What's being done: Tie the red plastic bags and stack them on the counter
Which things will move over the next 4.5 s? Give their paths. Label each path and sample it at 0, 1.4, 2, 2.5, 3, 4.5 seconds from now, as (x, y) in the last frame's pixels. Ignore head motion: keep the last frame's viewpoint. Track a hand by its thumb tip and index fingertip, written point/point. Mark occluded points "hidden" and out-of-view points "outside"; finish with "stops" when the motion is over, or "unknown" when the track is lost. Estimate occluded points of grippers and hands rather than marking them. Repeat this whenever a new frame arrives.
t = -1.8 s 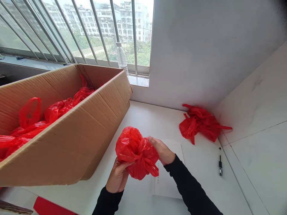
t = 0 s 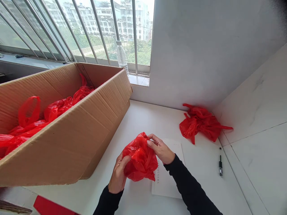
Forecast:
knotted red plastic bag: (140, 158) (138, 160) (134, 161) (133, 157) (136, 155) (135, 151)
left hand: (132, 154)/(136, 147) (136, 154)/(135, 142) (135, 156)/(134, 144) (131, 148)/(135, 144) (133, 153)/(131, 143) (128, 151)/(120, 138)
right hand: (147, 141)/(146, 142) (143, 148)/(137, 144) (141, 152)/(139, 152) (141, 153)/(136, 151) (144, 149)/(142, 149) (143, 155)/(142, 148)

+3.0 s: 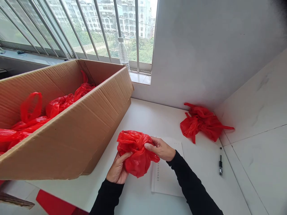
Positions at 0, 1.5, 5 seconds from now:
large open cardboard box: (66, 121) (66, 121) (37, 115)
left hand: (134, 151)/(131, 141) (128, 148)/(121, 136) (72, 141)/(28, 150)
right hand: (145, 147)/(142, 146) (144, 153)/(143, 146) (55, 111)/(89, 106)

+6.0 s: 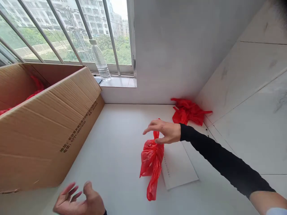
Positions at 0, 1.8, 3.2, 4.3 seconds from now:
red plastic bag with small items: (181, 116) (178, 120) (156, 182) (144, 170)
left hand: (92, 178)/(71, 180) (146, 142)/(148, 140) (149, 169)/(146, 161) (135, 165)/(127, 154)
right hand: (155, 139)/(143, 135) (179, 118)/(176, 115) (149, 160)/(145, 155) (157, 171)/(155, 156)

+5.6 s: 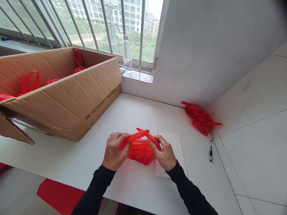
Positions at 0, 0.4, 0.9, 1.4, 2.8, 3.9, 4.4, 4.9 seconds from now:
red plastic bag with small items: (141, 149) (132, 147) (133, 150) (128, 150) (135, 158) (142, 157) (135, 157) (138, 156)
left hand: (128, 141)/(129, 134) (113, 144)/(114, 142) (121, 157)/(116, 155) (115, 144)/(119, 149) (113, 172)/(118, 153) (142, 136)/(136, 147) (135, 139)/(137, 142) (129, 140)/(137, 130)
right hand: (154, 144)/(153, 140) (139, 151)/(137, 155) (142, 147)/(142, 142) (141, 160)/(132, 157) (162, 173)/(160, 172) (144, 134)/(134, 122) (139, 142)/(135, 138) (134, 139)/(133, 141)

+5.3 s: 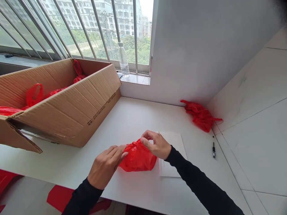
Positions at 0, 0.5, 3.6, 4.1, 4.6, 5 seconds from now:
small red plastic bag: (198, 113) (198, 113) (198, 113) (197, 103) (179, 105) (145, 140)
left hand: (126, 154)/(129, 147) (107, 162)/(106, 169) unknown
right hand: (141, 139)/(142, 143) (156, 133)/(156, 138) unknown

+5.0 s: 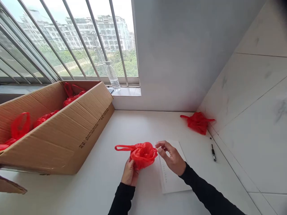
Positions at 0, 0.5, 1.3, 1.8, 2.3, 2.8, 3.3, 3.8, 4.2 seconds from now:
small red plastic bag: (143, 155) (143, 146) (138, 142) (151, 135) (150, 133) (150, 135) (148, 138) stops
left hand: (140, 153)/(141, 149) (137, 143)/(135, 139) (118, 131)/(121, 136) (132, 133)/(132, 127) (145, 137)/(143, 131) stops
right hand: (157, 150)/(155, 149) (151, 146)/(151, 142) (156, 125)/(154, 123) (156, 126)/(151, 129) (156, 129)/(158, 121) (149, 134)/(150, 127) (148, 135)/(147, 129) (150, 137)/(147, 129) (150, 139)/(147, 132)

